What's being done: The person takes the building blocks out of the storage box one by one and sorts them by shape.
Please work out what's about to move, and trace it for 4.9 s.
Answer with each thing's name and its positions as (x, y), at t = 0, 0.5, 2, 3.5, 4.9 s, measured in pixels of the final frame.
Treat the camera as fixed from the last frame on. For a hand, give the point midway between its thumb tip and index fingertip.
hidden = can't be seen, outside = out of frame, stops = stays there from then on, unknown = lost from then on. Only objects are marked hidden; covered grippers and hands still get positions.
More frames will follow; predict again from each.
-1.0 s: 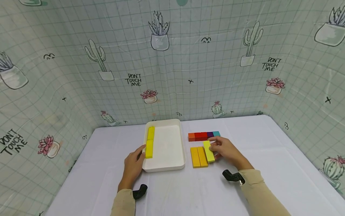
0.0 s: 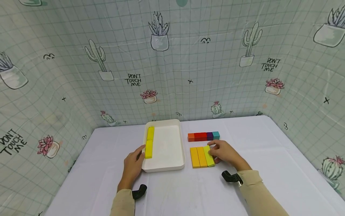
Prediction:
right hand: (208, 148) (208, 148) (183, 134) (155, 140) (150, 144)

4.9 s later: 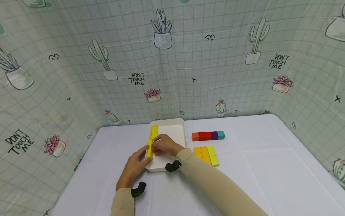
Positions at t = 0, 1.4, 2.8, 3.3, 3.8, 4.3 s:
yellow rectangular block: (150, 149) (152, 150) (170, 137) (177, 137) (189, 138) (198, 139)
right hand: (154, 143) (154, 144) (172, 130) (179, 130) (190, 131) (201, 131)

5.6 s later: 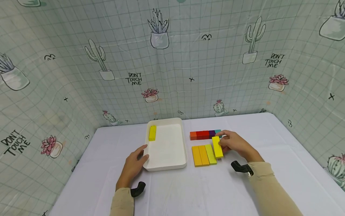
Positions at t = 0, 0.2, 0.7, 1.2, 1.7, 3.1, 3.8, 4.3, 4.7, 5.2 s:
right hand: (218, 138) (219, 141) (218, 144) (218, 145) (217, 145) (185, 131) (172, 128) (166, 130) (163, 129) (160, 129)

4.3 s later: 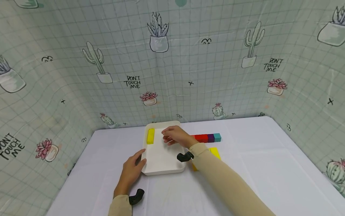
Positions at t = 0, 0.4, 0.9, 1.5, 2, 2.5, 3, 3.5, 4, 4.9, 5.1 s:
yellow rectangular block: (150, 136) (150, 136) (150, 136) (150, 136) (149, 136) (149, 138) (152, 139) (154, 139) (156, 138) (158, 135) (159, 135)
right hand: (164, 133) (161, 132) (159, 132) (155, 132) (153, 133) (151, 136) (153, 135) (156, 135) (157, 134) (160, 132) (161, 131)

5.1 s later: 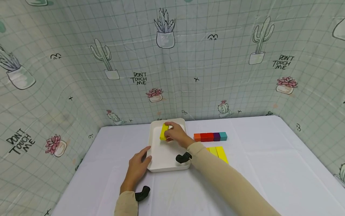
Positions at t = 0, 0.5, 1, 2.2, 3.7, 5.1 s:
yellow rectangular block: (164, 133) (168, 131) (173, 129) (186, 132) (221, 143) (231, 155)
right hand: (166, 129) (170, 127) (176, 125) (189, 127) (223, 136) (230, 146)

